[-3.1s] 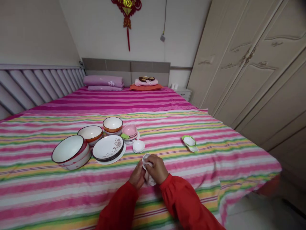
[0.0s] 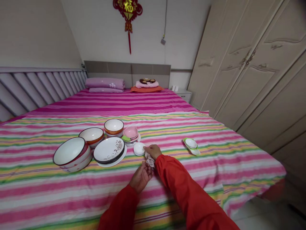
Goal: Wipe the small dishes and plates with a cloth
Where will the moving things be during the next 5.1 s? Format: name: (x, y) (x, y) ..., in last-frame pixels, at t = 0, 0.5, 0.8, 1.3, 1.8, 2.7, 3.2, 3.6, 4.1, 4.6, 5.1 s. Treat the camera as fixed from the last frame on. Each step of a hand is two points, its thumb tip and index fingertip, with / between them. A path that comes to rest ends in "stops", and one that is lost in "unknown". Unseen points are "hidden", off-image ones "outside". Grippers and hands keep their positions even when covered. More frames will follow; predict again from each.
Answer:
pale wiping cloth: (150, 160) (150, 159) (158, 172) (158, 174) (151, 165) (154, 167) (168, 166) (166, 167) (168, 167) (165, 168) (168, 168)
small white dish: (139, 148) (143, 148) (147, 157) (147, 161) (146, 161) (148, 164) stops
left hand: (145, 161)/(147, 165) (142, 159)/(148, 161) (141, 160)/(147, 155) (143, 162)/(147, 154) (146, 165)/(147, 155) stops
right hand: (144, 147)/(150, 152) (147, 149)/(150, 152) (150, 157)/(155, 162) (154, 159)/(158, 159) (149, 166)/(145, 163) (152, 168)/(147, 169) (149, 168)/(144, 163) (154, 170)/(145, 162) (154, 167)/(148, 165) (152, 173)/(144, 168) (151, 170)/(145, 163)

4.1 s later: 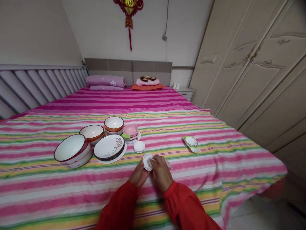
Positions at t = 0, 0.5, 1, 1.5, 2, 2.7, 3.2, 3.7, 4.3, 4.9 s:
pale wiping cloth: (167, 164) (164, 165) (166, 165) (154, 171) (162, 161) (149, 153) (152, 174) (161, 164) (156, 161) (156, 157)
small white dish: (148, 162) (147, 161) (147, 161) (147, 163) (151, 157) (147, 158) (149, 159) stops
right hand: (153, 165)/(147, 162) (150, 170)/(143, 166) (150, 167)/(144, 160) (148, 166)/(148, 165) (161, 152)/(160, 151) (149, 158)/(145, 155) (156, 168)/(154, 156) (147, 167)/(143, 158) (157, 161)/(153, 153) (157, 165)/(151, 155)

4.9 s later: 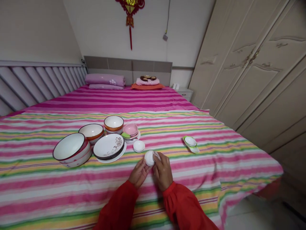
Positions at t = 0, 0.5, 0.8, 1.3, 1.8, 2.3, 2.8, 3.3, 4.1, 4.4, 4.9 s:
pale wiping cloth: (156, 157) (159, 173) (154, 173) (154, 160) (152, 159) (152, 160) (153, 178) (150, 164) (155, 171) (156, 174) (155, 174)
left hand: (146, 160)/(146, 153) (146, 159)/(147, 152) (144, 159)/(147, 151) (142, 159)/(147, 152) (141, 158)/(147, 152) (142, 159)/(147, 152) (144, 161)/(148, 153) (144, 161)/(149, 155) (148, 165)/(151, 155) (147, 161)/(152, 158) (144, 158)/(150, 154)
right hand: (158, 164)/(152, 155) (157, 156)/(156, 158) (150, 160)/(150, 160) (155, 167)/(148, 162) (152, 161)/(148, 159) (152, 164)/(146, 163) (152, 166)/(148, 162) (150, 161)/(146, 152) (156, 157)/(154, 155) (156, 159)/(150, 153) (155, 162)/(156, 162)

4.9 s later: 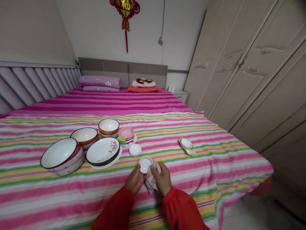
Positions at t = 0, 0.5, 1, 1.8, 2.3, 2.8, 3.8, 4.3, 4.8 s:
pale wiping cloth: (152, 179) (155, 185) (158, 185) (148, 173) (149, 169) (160, 186) (178, 167) (184, 160) (144, 159)
small white dish: (145, 165) (147, 165) (149, 165) (147, 164) (147, 165) (147, 164) (176, 148) (188, 142) (188, 142)
left hand: (141, 163)/(147, 158) (140, 162)/(146, 157) (141, 162)/(146, 157) (142, 165)/(146, 159) (142, 165)/(146, 157) (139, 162)/(144, 155) (140, 161)/(149, 158) (140, 161)/(148, 159) (141, 161)/(147, 164)
right hand: (152, 166)/(153, 166) (151, 166)/(153, 175) (153, 166)/(157, 173) (150, 175)/(145, 173) (152, 172)/(146, 171) (154, 166)/(156, 174) unknown

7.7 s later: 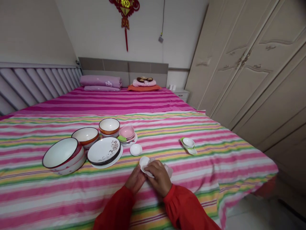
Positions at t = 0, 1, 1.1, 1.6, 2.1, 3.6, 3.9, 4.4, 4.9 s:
pale wiping cloth: (165, 171) (156, 160) (153, 161) (168, 166) (162, 171) (165, 169) (166, 171) (155, 176) (148, 175)
left hand: (139, 163)/(145, 156) (146, 167)/(147, 163) (146, 168)/(147, 164) (146, 168)/(147, 165) (145, 166)/(146, 162) (146, 166)/(146, 163) (148, 167)/(149, 162) (145, 165)/(146, 162) (143, 162)/(147, 155)
right hand: (146, 173)/(143, 170) (154, 156)/(151, 152) (150, 159)/(146, 155) (147, 160)/(143, 159) (152, 176)/(149, 165) (152, 176)/(145, 168) (144, 167)/(138, 162) (156, 162)/(157, 154) (150, 170)/(144, 163)

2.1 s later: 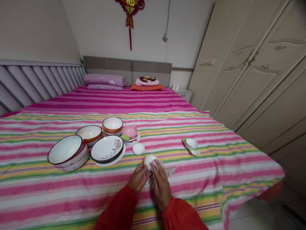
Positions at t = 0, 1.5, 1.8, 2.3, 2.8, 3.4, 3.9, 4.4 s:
pale wiping cloth: (165, 171) (168, 169) (169, 171) (158, 176) (151, 175) (156, 171) (151, 168) (149, 164)
left hand: (147, 165)/(148, 161) (148, 166)/(148, 162) (150, 167)/(151, 162) (148, 164)/(148, 161) (145, 161)/(149, 154) (144, 159)/(150, 155) stops
right hand: (155, 176)/(152, 164) (154, 175)/(148, 167) (146, 166)/(141, 161) (159, 161)/(160, 154) (152, 169)/(147, 163) (158, 166)/(152, 161) (153, 169)/(146, 169) (149, 169)/(144, 164)

